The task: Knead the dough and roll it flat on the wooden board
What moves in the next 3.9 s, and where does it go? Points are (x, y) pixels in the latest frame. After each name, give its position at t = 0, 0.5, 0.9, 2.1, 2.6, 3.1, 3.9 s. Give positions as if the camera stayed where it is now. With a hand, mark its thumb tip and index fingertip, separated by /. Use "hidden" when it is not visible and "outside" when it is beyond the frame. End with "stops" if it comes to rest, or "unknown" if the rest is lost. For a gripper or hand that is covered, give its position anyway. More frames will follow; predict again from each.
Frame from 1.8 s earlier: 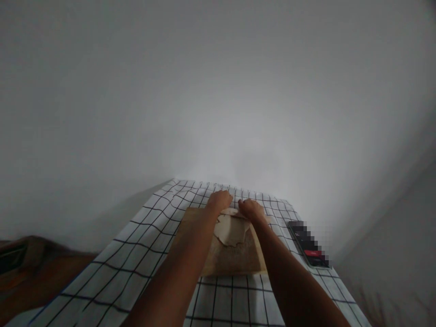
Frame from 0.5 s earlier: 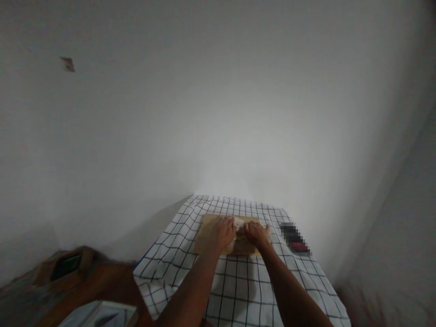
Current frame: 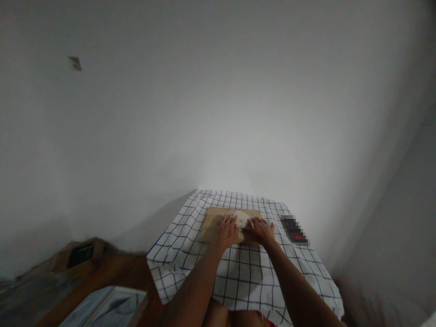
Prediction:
wooden rolling pin: (242, 232) (246, 218) (245, 213) (245, 215) (244, 219) (243, 226) (244, 225)
left hand: (236, 227)/(238, 218) (239, 211)/(238, 208) (242, 200)/(240, 200) (239, 206)/(236, 207) (236, 215)/(237, 215) stops
right hand: (251, 226)/(248, 222) (254, 211)/(254, 214) (254, 204)/(255, 207) (255, 212)/(255, 212) (255, 218)/(254, 218) (256, 222)/(256, 223) (257, 222)/(256, 222)

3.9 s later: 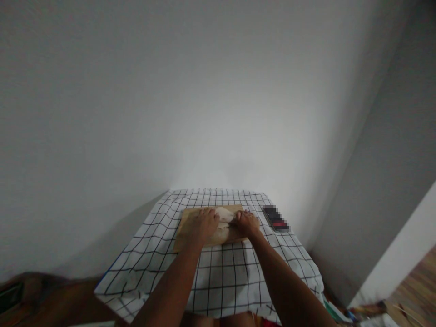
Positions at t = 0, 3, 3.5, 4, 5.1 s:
wooden rolling pin: (225, 223) (233, 213) (231, 213) (228, 226) (252, 203)
left hand: (217, 216)/(217, 215) (223, 207)/(220, 207) (222, 211)/(222, 209) (220, 223)/(222, 215) (221, 219)/(218, 210)
right hand: (239, 217)/(238, 218) (246, 204)/(257, 205) (242, 206)/(243, 204) (240, 218)/(237, 218) (251, 213)/(251, 217)

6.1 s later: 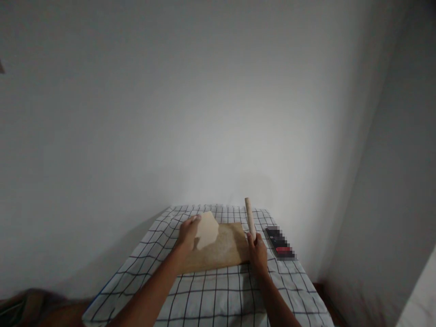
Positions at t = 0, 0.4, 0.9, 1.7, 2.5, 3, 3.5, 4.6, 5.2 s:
wooden rolling pin: (251, 223) (251, 223) (251, 224) (250, 225) (247, 224) (217, 251) (218, 239) (216, 248) (219, 243)
flat piece of pale dough: (206, 230) (215, 232) (221, 243) (221, 237) (216, 239) stops
left hand: (201, 214)/(203, 217) (221, 239)/(226, 224) (219, 243)/(220, 233) (228, 236)/(226, 227) (197, 240)/(202, 237) (199, 235)/(203, 232) (209, 230)/(209, 231) (203, 243)/(208, 235) (205, 233)/(209, 228)
right hand: (250, 234)/(249, 239) (250, 234)/(250, 240) (250, 235)/(250, 241) (250, 234)/(250, 241) (251, 235)/(249, 242) (225, 241)/(231, 250) (227, 227)/(228, 231) (230, 245)/(229, 242) (231, 232)/(231, 233)

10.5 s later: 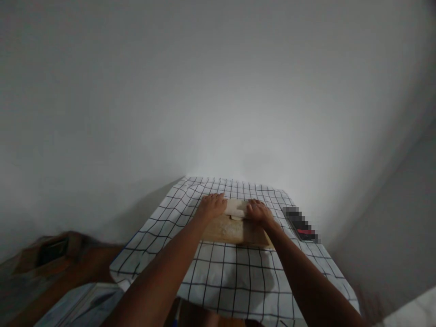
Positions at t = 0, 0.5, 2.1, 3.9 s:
left hand: (225, 201)/(223, 195) (228, 192)/(226, 189) (229, 192)/(226, 190) unknown

